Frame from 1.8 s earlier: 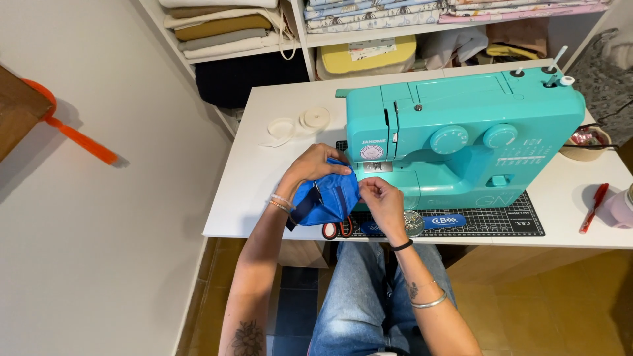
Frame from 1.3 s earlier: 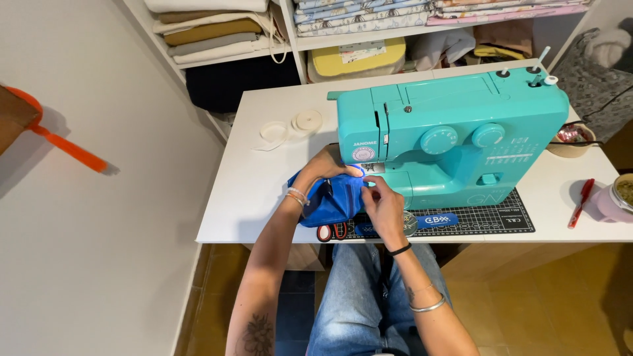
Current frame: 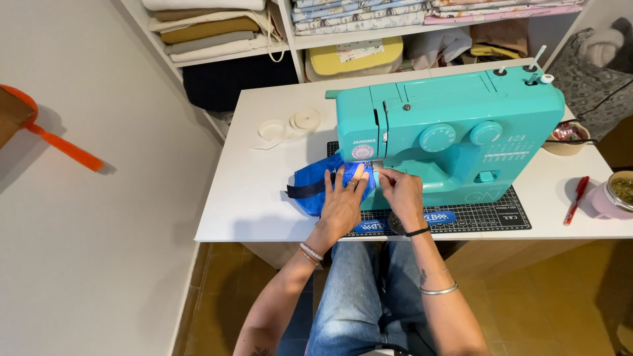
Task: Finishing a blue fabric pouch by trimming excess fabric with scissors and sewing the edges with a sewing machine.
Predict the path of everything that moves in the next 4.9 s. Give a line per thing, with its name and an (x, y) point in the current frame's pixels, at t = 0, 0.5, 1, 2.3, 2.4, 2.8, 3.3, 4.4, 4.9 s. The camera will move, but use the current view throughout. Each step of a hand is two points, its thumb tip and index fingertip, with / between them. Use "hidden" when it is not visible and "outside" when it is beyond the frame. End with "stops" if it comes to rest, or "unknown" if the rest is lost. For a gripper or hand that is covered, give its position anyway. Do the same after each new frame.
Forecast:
blue fabric pouch: (324, 186) (327, 186) (326, 184) (324, 178) (325, 179) (325, 179) (325, 175) (320, 168) (321, 168)
left hand: (354, 206)/(366, 178) (356, 205)/(370, 178) (355, 204)/(368, 181) (349, 200)/(365, 178) (349, 199)/(365, 178) (349, 200)/(367, 178) (348, 198)/(361, 173) (341, 187)/(361, 157) (343, 187)/(362, 158)
right hand: (382, 178)/(377, 170) (383, 177)/(375, 172) (393, 157)/(397, 164) (478, 186)/(478, 178) stops

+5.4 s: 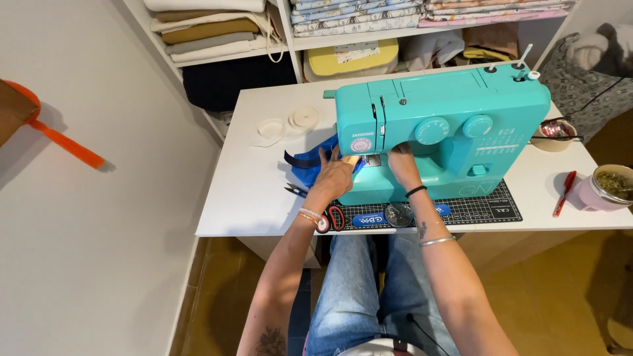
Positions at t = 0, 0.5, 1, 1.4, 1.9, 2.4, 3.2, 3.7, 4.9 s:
blue fabric pouch: (319, 163) (318, 164) (319, 163) (318, 164) (315, 164) (306, 162) (257, 162) (258, 166) (248, 180)
large scissors with red and black handles: (331, 216) (331, 216) (331, 216) (331, 216) (331, 216) (331, 216) (315, 197) (305, 200) (312, 154)
left hand: (344, 181)/(351, 169) (343, 176)/(355, 159) (342, 174)/(356, 158) (340, 175)/(352, 163) (340, 174)/(352, 161) (331, 170)/(345, 150) (274, 169)/(286, 150) (275, 172)/(286, 152) (267, 193)/(278, 182)
right hand: (392, 151)/(387, 145) (396, 144)/(388, 148) (575, 77)/(544, 94) (546, 111)/(557, 86) (549, 104)/(560, 77) (385, 159)/(382, 165) (318, 219)/(325, 201) (305, 208)/(295, 208) (290, 170)/(305, 158)

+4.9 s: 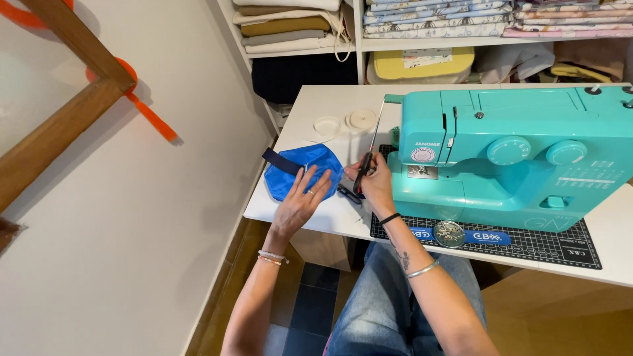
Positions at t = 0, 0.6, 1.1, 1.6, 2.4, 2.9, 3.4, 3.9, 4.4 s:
blue fabric pouch: (303, 172) (291, 151) (311, 153) (318, 161) (334, 185) (321, 176) (317, 181) stops
large scissors with red and black handles: (369, 156) (375, 194) (364, 178) (348, 194) (355, 208) (350, 204) (359, 183) (355, 185) (340, 179)
left hand: (319, 188)/(331, 179) (309, 169)/(321, 160) (329, 177)/(339, 167) (331, 181)/(343, 173) (305, 192)/(320, 182) (316, 172)/(312, 170) (322, 169)/(321, 165) (318, 173)/(312, 171) (314, 170)/(307, 170)
right hand: (343, 169)/(360, 160) (383, 223)/(387, 199) (384, 185)/(379, 181) (360, 208)/(358, 197) (347, 175)/(346, 171) (357, 211)/(354, 193) (376, 201)/(372, 188) (375, 208)/(366, 180) (348, 202)/(344, 175)

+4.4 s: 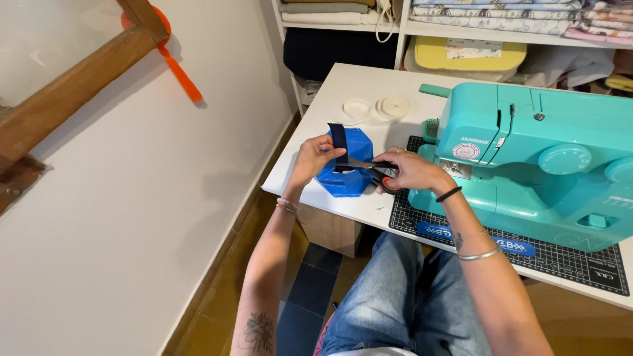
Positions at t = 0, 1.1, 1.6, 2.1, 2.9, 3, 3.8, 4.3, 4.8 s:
blue fabric pouch: (345, 163) (347, 164) (347, 164) (347, 164) (345, 163) (345, 163) (349, 162) (343, 165) (319, 173)
large scissors with red and black handles: (371, 166) (365, 163) (365, 161) (366, 161) (367, 160) (368, 160) (389, 169) (385, 165) (399, 199)
short piece of navy strap: hidden hidden hidden hidden hidden hidden (346, 130) (369, 152) hidden
left hand: (346, 153)/(339, 152) (346, 153)/(339, 151) (348, 156)/(341, 152) (349, 153)/(342, 149) (353, 152)/(345, 148) (354, 150)/(347, 147) (349, 130)/(343, 132) (347, 170)/(341, 165) (313, 149)/(310, 155)
right hand: (377, 191)/(375, 162) (375, 185)/(371, 159) (375, 182)/(372, 158) (378, 182)/(373, 161) (374, 182)/(369, 158) (376, 182)/(371, 158) (385, 185)/(394, 170) (386, 187)/(388, 184) (331, 157)/(330, 155)

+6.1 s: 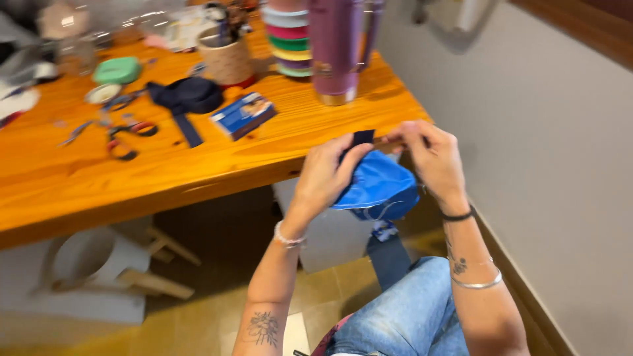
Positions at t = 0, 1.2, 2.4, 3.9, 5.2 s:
blue fabric pouch: (378, 185) (257, 186) (258, 187) (276, 190) (275, 190)
blue matchbox: (243, 116) (256, 115) (256, 116) (253, 120) (253, 120)
left hand: (372, 146)/(356, 155) (258, 136)/(254, 143) (257, 141)/(256, 141) (258, 145)/(254, 154) (261, 146)/(252, 156)
right hand: (403, 122)/(390, 135) (282, 113)/(282, 113) (282, 124)/(276, 123) (273, 124)/(280, 117) (271, 126)/(275, 119)

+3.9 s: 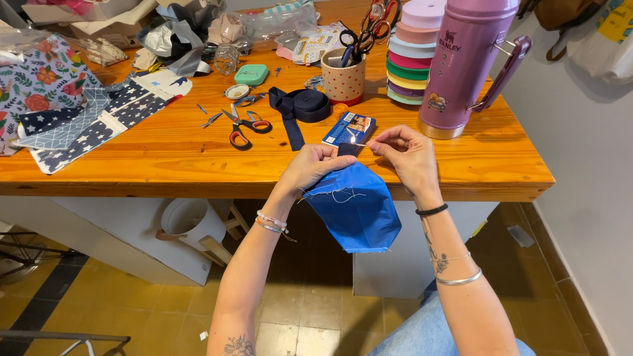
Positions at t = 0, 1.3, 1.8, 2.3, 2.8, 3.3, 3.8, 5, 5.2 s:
blue fabric pouch: (354, 207) (353, 208) (352, 209) (354, 209) (353, 208) (351, 209) (349, 213) (414, 214) (473, 222)
wooden matchstick: (363, 144) (360, 145) (363, 144) (360, 144) (361, 144) (486, 115) (377, 139) hidden hidden
left hand: (348, 159)/(341, 166) (350, 161)/(339, 169) (347, 158)/(336, 167) (347, 160)/(337, 167) (347, 158)/(337, 167) (345, 160)/(334, 169) (350, 164)/(334, 171) (423, 172)/(407, 181) (483, 199)/(474, 192)
right hand: (368, 143)/(377, 137) (365, 145)/(371, 138) (368, 145)/(376, 139) (364, 145)/(371, 140) (366, 144)/(374, 138) (472, 123)/(485, 118) (391, 135)/(389, 135) (425, 193)/(424, 164) (491, 205)/(492, 182)

